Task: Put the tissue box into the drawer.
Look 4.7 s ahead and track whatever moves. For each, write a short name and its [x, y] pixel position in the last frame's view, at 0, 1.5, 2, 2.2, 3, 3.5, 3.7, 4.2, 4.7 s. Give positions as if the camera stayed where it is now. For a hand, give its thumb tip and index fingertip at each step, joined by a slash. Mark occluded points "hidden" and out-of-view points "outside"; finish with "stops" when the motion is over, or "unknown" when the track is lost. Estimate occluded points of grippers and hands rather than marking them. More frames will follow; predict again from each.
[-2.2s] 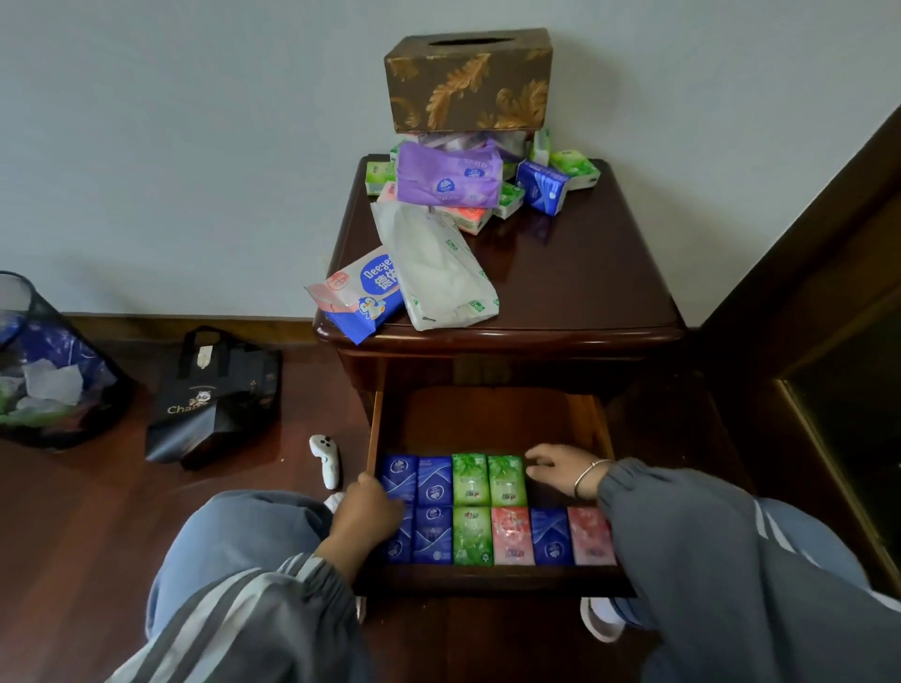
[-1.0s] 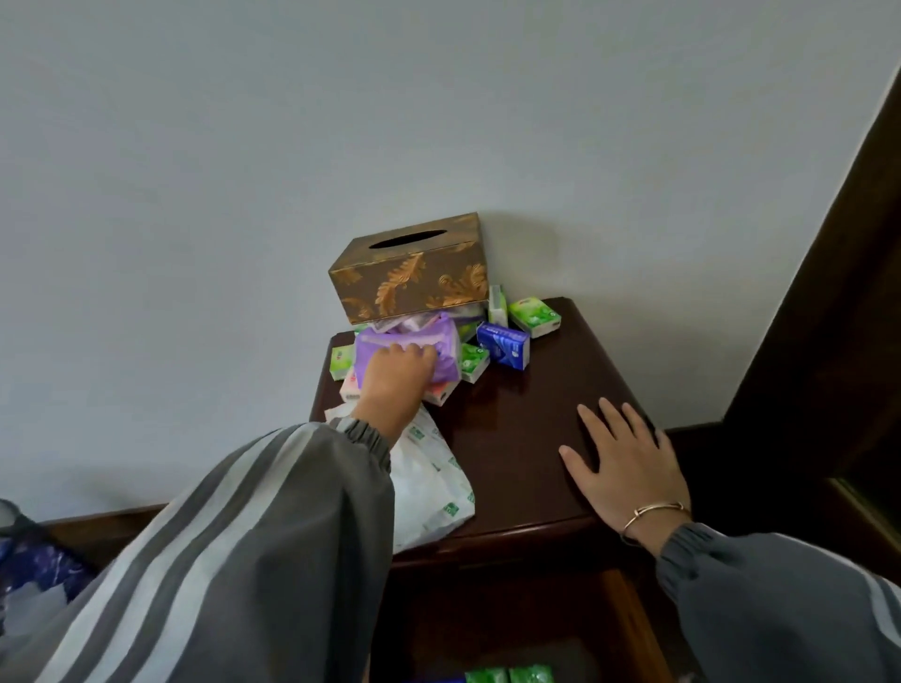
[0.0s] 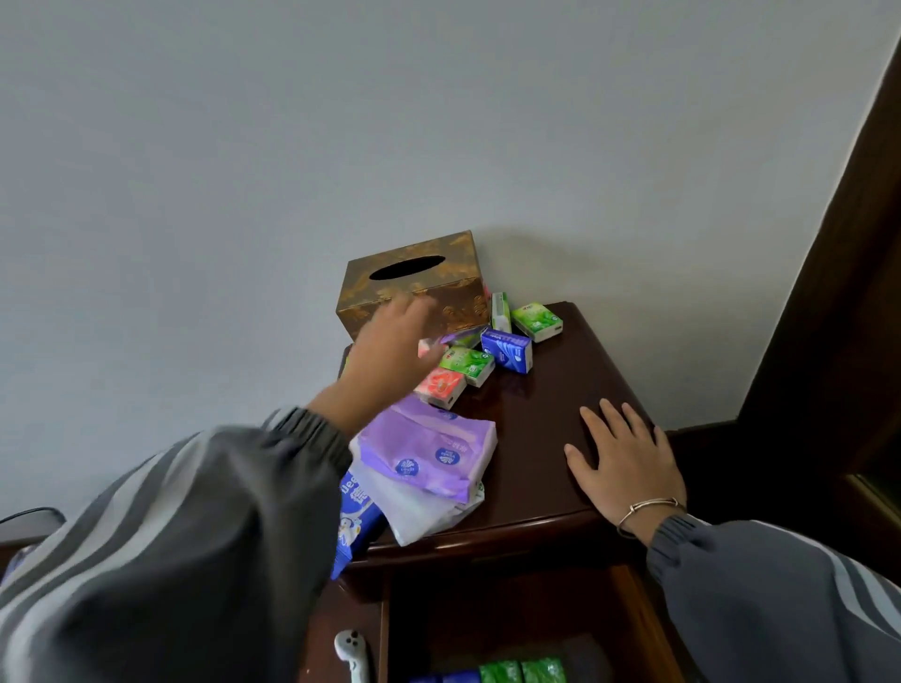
brown tissue box with gold pattern: [414, 282] [640, 362] [608, 349] [593, 353] [625, 370] [688, 497] outside outside outside
pair of pink pocket tissue packs: [438, 387] [438, 387] [438, 387] [438, 387] [447, 380] [331, 401] [322, 667] outside outside
left hand: [443, 344]/[438, 300] [383, 357]/[391, 331] [382, 398]/[385, 365] [384, 399]/[386, 367] [434, 392]/[448, 364] [385, 432]/[337, 393] outside/[360, 616] outside outside
right hand: [569, 445]/[585, 406] [702, 364]/[704, 358] [654, 340]/[656, 340] [638, 341]/[642, 343] [684, 365]/[680, 366] [787, 493]/[751, 490] [766, 639]/[741, 652] [583, 679]/[588, 675] outside

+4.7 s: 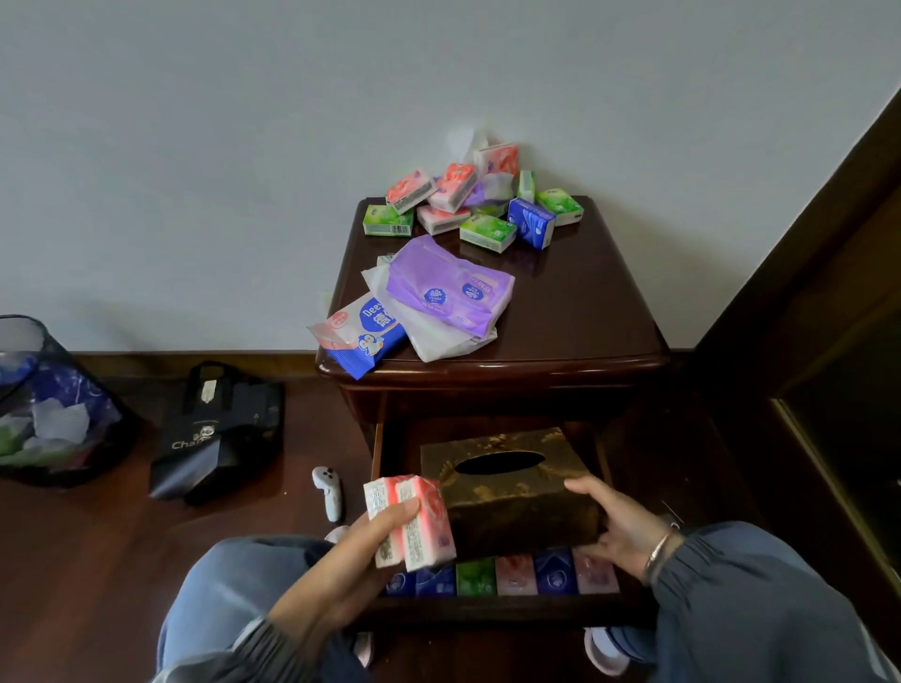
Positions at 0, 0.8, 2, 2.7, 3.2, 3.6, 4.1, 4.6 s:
brown tissue box with gold pattern: [510, 487] [475, 456] [447, 447] stops
pair of pink pocket tissue packs: [408, 521] [359, 520] [383, 534] [462, 499] [563, 476] [551, 491] [544, 509] [545, 505]
left hand: [423, 509]/[433, 506] [382, 503]/[388, 506] [406, 517]/[406, 523] [502, 511]/[461, 498] [422, 500]/[384, 474] [412, 521]/[378, 493] [412, 524]/[376, 494] [407, 528]/[385, 505]
right hand: [563, 491]/[553, 490] [519, 437]/[521, 446] [502, 461]/[507, 448] [462, 487]/[471, 484] [573, 465]/[569, 465] [553, 473]/[552, 475] [545, 497]/[535, 482] [545, 494]/[539, 484]

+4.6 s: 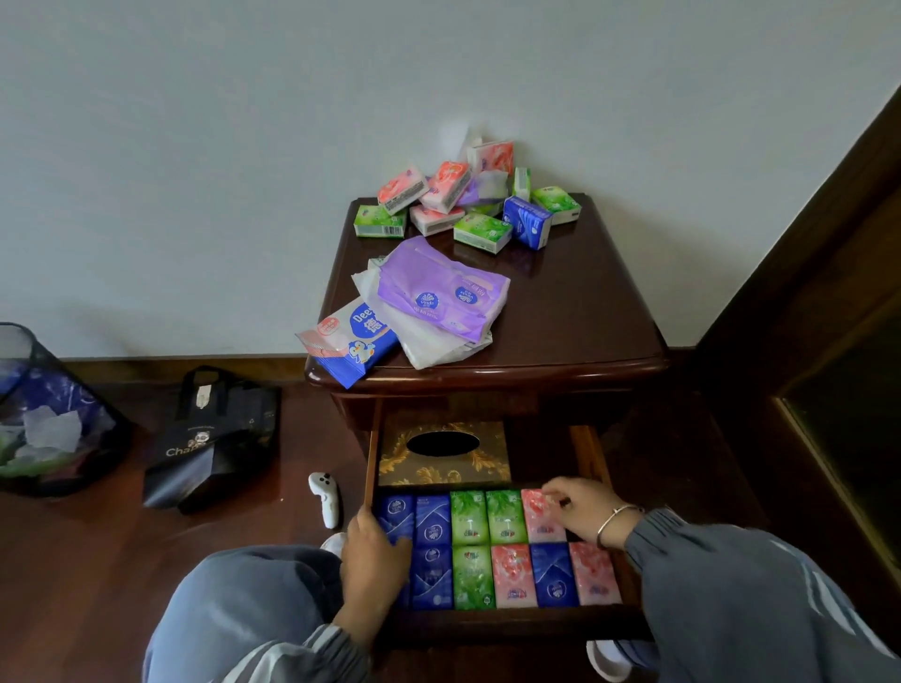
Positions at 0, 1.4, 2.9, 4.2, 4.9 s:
pair of pink pocket tissue packs: [425, 189] [442, 185] [325, 246] [556, 404] [538, 392]
green and blue pocket tissue packs: [504, 227] [504, 227] [487, 226] [540, 242] [540, 242]
left hand: [402, 538]/[380, 515] [463, 203]/[430, 183] [351, 268]/[311, 221] [561, 449]/[551, 339] [553, 428]/[540, 336]
right hand: [544, 502]/[537, 491] [570, 297]/[602, 271] [482, 253]/[492, 218] [558, 381]/[545, 369] [543, 378]/[533, 374]

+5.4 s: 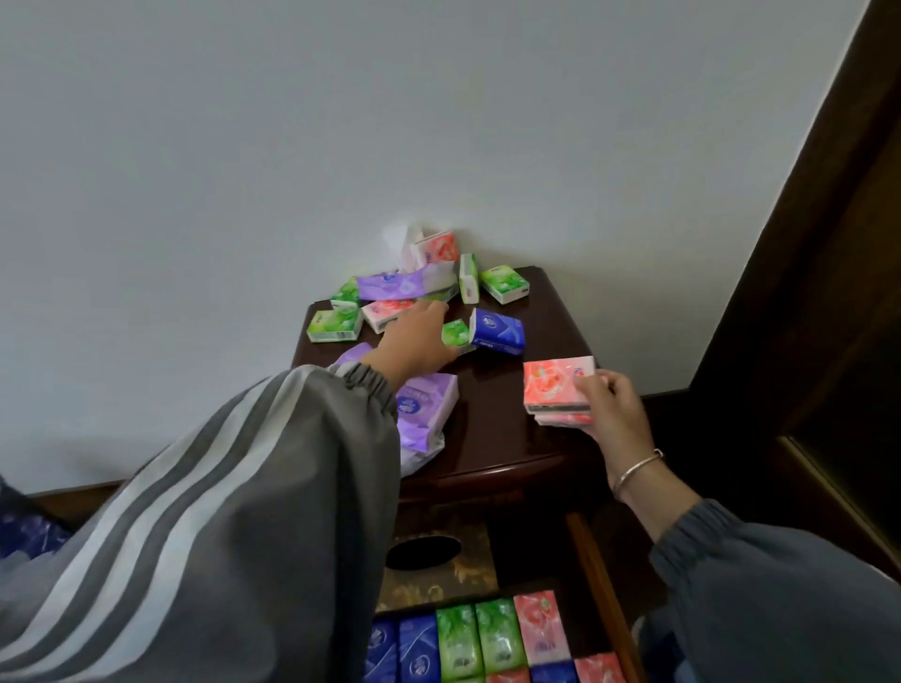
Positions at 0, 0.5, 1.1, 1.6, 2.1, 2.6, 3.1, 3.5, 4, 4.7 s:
purple soft tissue pack: [421, 403] [421, 403] [421, 403] [421, 403] [421, 403] [421, 403] [421, 403] [421, 403] [385, 397] [477, 371]
pair of pink pocket tissue packs: [559, 390] [558, 395] [569, 397] [593, 608] [572, 608] [586, 619] [585, 626] [577, 629] stops
green and blue pocket tissue packs: [479, 334] [442, 285] [474, 278] [383, 663] [364, 635] [367, 626] [366, 627] [348, 629] [298, 661] [322, 652]
left hand: [468, 346]/[444, 311] [448, 307]/[421, 279] [499, 302]/[456, 277] [425, 672]/[394, 644] [402, 640]/[371, 630] [406, 628]/[379, 619] [406, 627]/[375, 619] [389, 629]/[356, 626] [350, 658]/[310, 661] [369, 647]/[334, 646]
right hand: [575, 379]/[580, 376] [574, 382]/[574, 379] [580, 389]/[586, 389] [590, 595]/[582, 546] [549, 585]/[545, 548] [580, 596]/[571, 586] [561, 597]/[563, 587] [496, 587]/[488, 567] [395, 440]/[420, 363] [505, 390]/[503, 387]

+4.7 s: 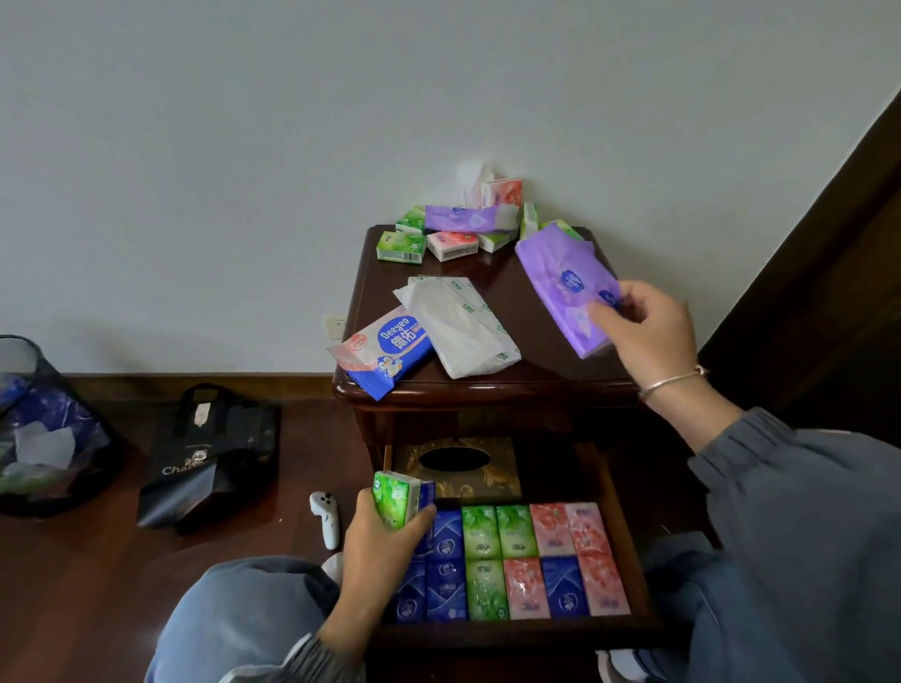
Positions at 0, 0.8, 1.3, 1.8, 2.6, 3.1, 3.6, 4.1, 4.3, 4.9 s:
purple soft tissue pack: [569, 289] [547, 467] [545, 467] [551, 469] [551, 469] hidden hidden hidden hidden hidden
green and blue pocket tissue packs: [401, 500] [404, 517] [419, 510] [385, 504] [394, 451] [338, 545] [430, 541] [414, 562] [452, 529] [549, 418]
upper wooden nightstand drawer: [486, 421] [486, 421] [486, 421] [486, 421] [492, 420] [506, 447] [509, 465] [503, 496] stops
left hand: [431, 508]/[399, 505] [433, 527]/[399, 522] [447, 522]/[415, 511] [414, 511]/[378, 506] [418, 462]/[397, 443] [365, 571]/[350, 513] [457, 578]/[422, 536] [449, 568]/[412, 555] [485, 550]/[435, 520] [424, 405]/[402, 364]
right hand: [591, 308]/[590, 305] [561, 482]/[568, 485] [547, 511]/[554, 470] [510, 657]/[490, 566] [599, 418]/[643, 396] [682, 514]/[680, 482] [589, 510]/[592, 536] [577, 524]/[588, 577] [498, 498]/[491, 509] [560, 403]/[567, 387]

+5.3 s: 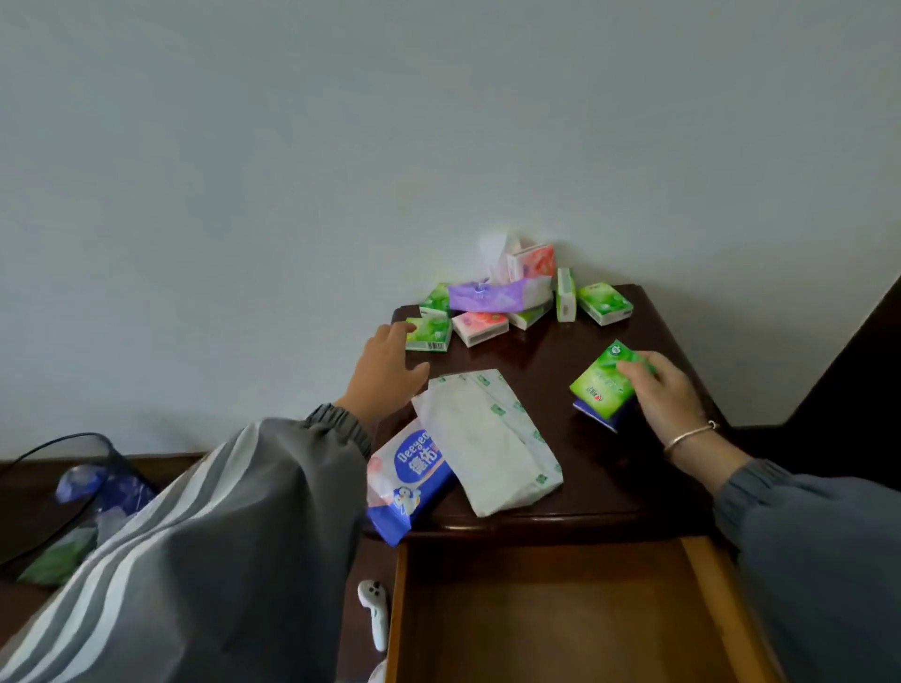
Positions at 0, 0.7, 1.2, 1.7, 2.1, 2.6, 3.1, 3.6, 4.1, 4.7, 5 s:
green and blue pocket tissue packs: [608, 384] [602, 377] [601, 378] [614, 388] outside outside outside outside outside outside outside
pair of green pocket tissue packs: [431, 323] [433, 294] [438, 293] [421, 342] [488, 681] outside outside outside stops
left hand: [423, 365]/[410, 328] [444, 297]/[408, 292] [450, 310]/[424, 303] [450, 377]/[390, 298] outside/[466, 623] outside/[512, 616] outside/[471, 665] [390, 679]/[397, 645] [385, 678]/[396, 651] [391, 673]/[399, 652] [354, 623]/[351, 584]
right hand: [619, 361]/[616, 364] [614, 360]/[611, 370] [612, 358]/[613, 370] [624, 362]/[618, 372] [642, 640]/[644, 641] [650, 679]/[659, 672] [646, 681]/[656, 671] outside/[487, 663] outside [664, 492]/[684, 463] [621, 425]/[652, 395]

